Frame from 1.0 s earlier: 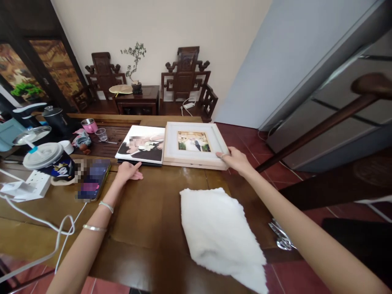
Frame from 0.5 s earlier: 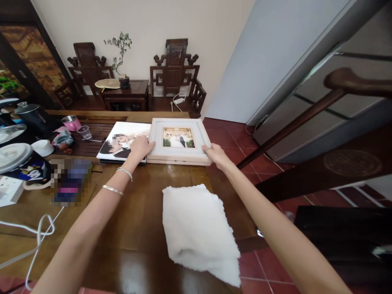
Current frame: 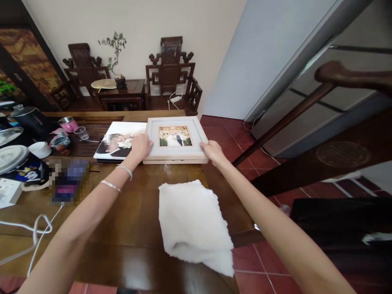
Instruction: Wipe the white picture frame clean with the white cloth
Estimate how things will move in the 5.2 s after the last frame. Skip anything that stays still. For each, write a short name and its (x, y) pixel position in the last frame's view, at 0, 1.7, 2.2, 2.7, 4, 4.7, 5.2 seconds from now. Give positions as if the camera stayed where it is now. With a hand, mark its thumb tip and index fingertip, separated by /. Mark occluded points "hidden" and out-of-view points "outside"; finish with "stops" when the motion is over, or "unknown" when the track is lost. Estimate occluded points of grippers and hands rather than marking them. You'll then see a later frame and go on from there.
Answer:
white picture frame with gold-bordered wedding photo: (175, 137) (91, 252) hidden hidden (131, 277) stops
white cloth: (193, 223) (193, 223) (201, 219) (246, 223) (183, 210) (188, 198) (192, 176)
left hand: (151, 140)/(146, 142) outside/(49, 264) unknown
right hand: (200, 143)/(200, 145) (223, 273)/(231, 269) (194, 248)/(191, 256) (270, 237)/(283, 217) (197, 260)/(208, 215) (207, 237)/(173, 224) (205, 207)/(174, 193)

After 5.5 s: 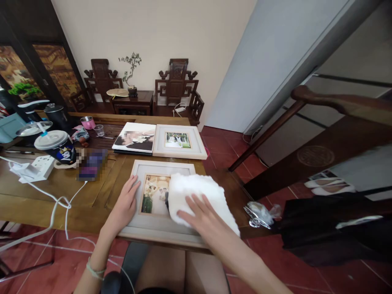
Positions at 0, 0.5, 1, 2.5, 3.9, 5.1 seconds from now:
white cloth: (200, 202) (157, 162) (200, 170) (164, 215) (198, 201) (183, 176)
left hand: (133, 196)/(143, 181) (135, 193)/(144, 180) (133, 194)/(143, 181) (136, 190)/(144, 180) (136, 188)/(146, 180) (142, 186)/(146, 174)
right hand: (205, 221)/(178, 213) (157, 175)/(143, 172) (202, 183)/(183, 178) (155, 242)/(146, 240) (196, 224)/(175, 206) (182, 195)/(165, 187)

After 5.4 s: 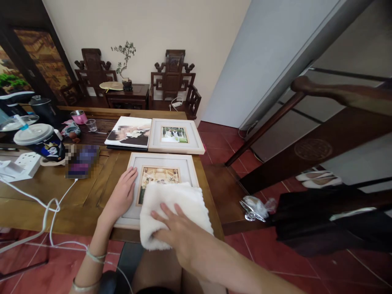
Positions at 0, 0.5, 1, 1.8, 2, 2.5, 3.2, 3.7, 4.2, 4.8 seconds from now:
white cloth: (173, 212) (160, 170) (160, 160) (203, 177) (212, 209) (199, 171) (160, 206) (198, 176) (195, 194) (181, 163)
right hand: (181, 242)/(152, 235) (158, 191)/(142, 185) (162, 176)/(141, 169) (210, 198)/(185, 193) (226, 236)/(192, 230) (206, 190)/(182, 182) (158, 233)/(140, 229) (204, 198)/(181, 188) (190, 217)/(172, 208) (178, 181)/(162, 172)

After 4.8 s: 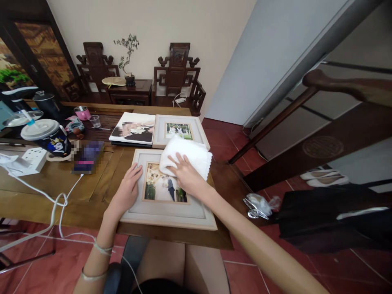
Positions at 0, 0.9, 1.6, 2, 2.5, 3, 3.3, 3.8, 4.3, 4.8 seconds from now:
white cloth: (186, 159) (183, 158) (168, 162) (160, 189) (161, 194) (159, 153) (175, 153) (210, 189) (200, 160) (211, 206)
left hand: (136, 181)/(146, 170) (137, 179)/(147, 169) (140, 178)/(144, 165) (138, 178)/(140, 162) (137, 176)/(141, 164) (139, 180)/(147, 171) (136, 182)/(147, 172) (136, 182)/(146, 170) stops
right hand: (182, 177)/(166, 168) (179, 175)/(164, 167) (164, 181)/(149, 174) (157, 210)/(143, 209) (157, 218)/(144, 217) (161, 166)/(145, 166) (174, 167)/(161, 168) (226, 215)/(196, 216) (200, 176)/(181, 169) (211, 235)/(185, 229)

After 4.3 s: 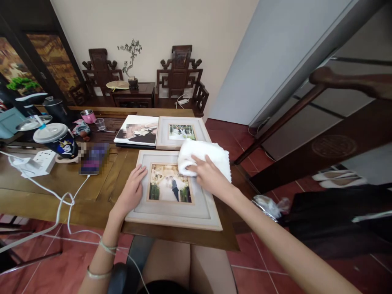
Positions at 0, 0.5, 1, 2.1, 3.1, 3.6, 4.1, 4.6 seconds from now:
white cloth: (204, 161) (215, 207) (195, 203) (197, 209) (171, 188) (163, 185) (202, 207) (187, 206)
left hand: (140, 182)/(150, 170) (140, 182)/(149, 169) (145, 180)/(150, 171) (143, 180)/(151, 171) (144, 178)/(149, 167) (141, 177)/(143, 162) (142, 179)/(147, 165) (142, 180)/(148, 167)
right hand: (204, 177)/(185, 170) (216, 235)/(190, 229) (194, 232)/(172, 227) (192, 237)/(170, 222) (173, 210)/(151, 207) (160, 211)/(145, 206) (221, 242)/(185, 237) (195, 239)/(166, 234)

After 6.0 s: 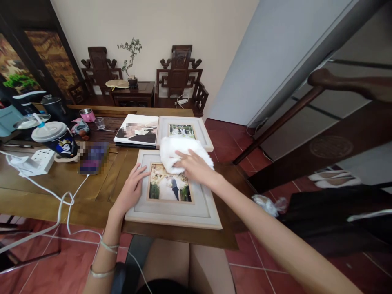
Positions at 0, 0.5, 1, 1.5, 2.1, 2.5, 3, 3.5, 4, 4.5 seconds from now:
white cloth: (184, 156) (218, 196) (205, 161) (219, 195) (192, 156) (202, 207) (186, 157) (186, 210) (174, 157) (162, 188)
left hand: (142, 179)/(152, 174) (141, 178)/(149, 169) (142, 179)/(150, 170) (142, 178)/(150, 169) (141, 178)/(149, 169) (143, 179)/(150, 168) (142, 179)/(151, 168) (142, 179)/(151, 168) (145, 178)/(146, 163) (138, 179)/(142, 161)
right hand: (190, 169)/(173, 167) (223, 223)/(196, 214) (206, 175)/(187, 167) (223, 220)/(197, 213) (193, 172)/(175, 165) (201, 235)/(176, 223) (184, 176)/(167, 167) (196, 243)/(164, 237) (167, 174)/(154, 165) (160, 212)/(142, 208)

